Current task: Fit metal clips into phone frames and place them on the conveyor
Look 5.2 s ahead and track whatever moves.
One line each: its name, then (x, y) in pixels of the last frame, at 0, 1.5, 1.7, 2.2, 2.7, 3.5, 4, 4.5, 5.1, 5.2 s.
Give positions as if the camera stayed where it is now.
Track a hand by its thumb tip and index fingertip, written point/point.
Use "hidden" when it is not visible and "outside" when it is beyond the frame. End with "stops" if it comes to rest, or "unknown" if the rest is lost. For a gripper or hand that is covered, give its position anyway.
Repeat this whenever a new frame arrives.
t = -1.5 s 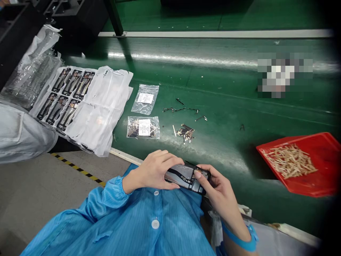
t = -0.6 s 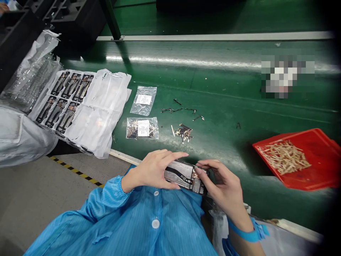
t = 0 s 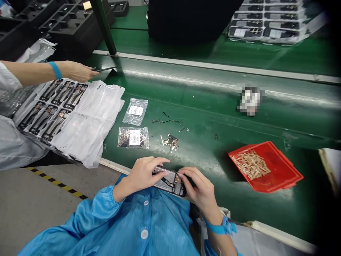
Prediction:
black phone frame: (168, 181) (170, 176) (169, 176) (168, 185) (170, 187) (167, 181) (167, 177) (239, 91) stops
black phone frame: hidden (108, 78) (108, 78) (108, 78) (108, 78) (108, 78) (108, 78) (108, 78) (145, 73) (148, 74)
left hand: (167, 173)/(168, 163) (162, 170)/(163, 163) (161, 172)/(162, 165) (162, 177)/(162, 158) (166, 176)/(166, 160) (159, 172)/(157, 152) (158, 168)/(156, 150) (145, 141)/(148, 132) (152, 69)/(148, 67) (156, 65)/(151, 65)
right hand: (183, 175)/(178, 175) (173, 179)/(171, 175) (173, 180)/(171, 176) (173, 179)/(170, 175) (173, 180)/(168, 180) (172, 178)/(170, 172) (174, 168)/(174, 167) (220, 100)/(218, 102) (202, 118)/(200, 118) (197, 120)/(196, 122)

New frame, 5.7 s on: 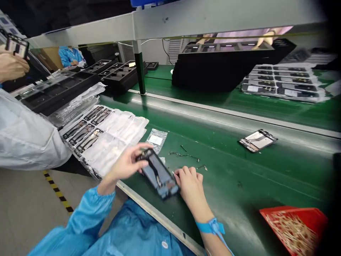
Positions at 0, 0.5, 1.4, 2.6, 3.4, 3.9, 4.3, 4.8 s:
black phone frame: (158, 173) (168, 209) (174, 208) stops
small black metal clip: hidden (185, 176) (174, 191) (174, 197) (174, 201) (175, 194) (186, 187) (199, 215)
left hand: (152, 164)/(153, 148) (164, 198)/(163, 183) (175, 189)/(172, 189) (177, 189)/(181, 195) (176, 200)/(178, 192) (176, 197)/(183, 191) (188, 190)/(189, 197) (198, 219)/(193, 230)
right hand: (178, 173)/(177, 176) (186, 177)/(186, 179) (176, 196)/(172, 193) (175, 203)/(173, 202) (174, 209)/(172, 209) (176, 198)/(174, 198) (295, 246)/(301, 231) (208, 224)/(201, 216)

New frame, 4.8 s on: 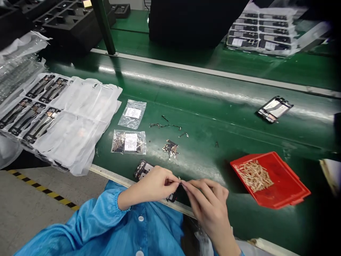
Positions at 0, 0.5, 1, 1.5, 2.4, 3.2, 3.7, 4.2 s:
black phone frame: (155, 179) (155, 179) (155, 179) (156, 180) (160, 186) (160, 186) (158, 178) (157, 180)
small black metal clip: (180, 181) (177, 182) (175, 183) (170, 178) hidden hidden hidden hidden
left hand: (179, 184)/(174, 195) (179, 187)/(182, 193) (179, 188)/(179, 173) (156, 192)/(161, 166) (158, 198)/(156, 183) (162, 202)/(165, 164) (158, 174)/(157, 169) (151, 177)/(151, 186)
right hand: (188, 187)/(182, 182) (260, 191)/(261, 186) (184, 187)/(178, 184) (173, 180)/(174, 182) (173, 184)/(173, 182) (177, 180)/(177, 176) (176, 181)/(173, 183) (173, 184)/(173, 185)

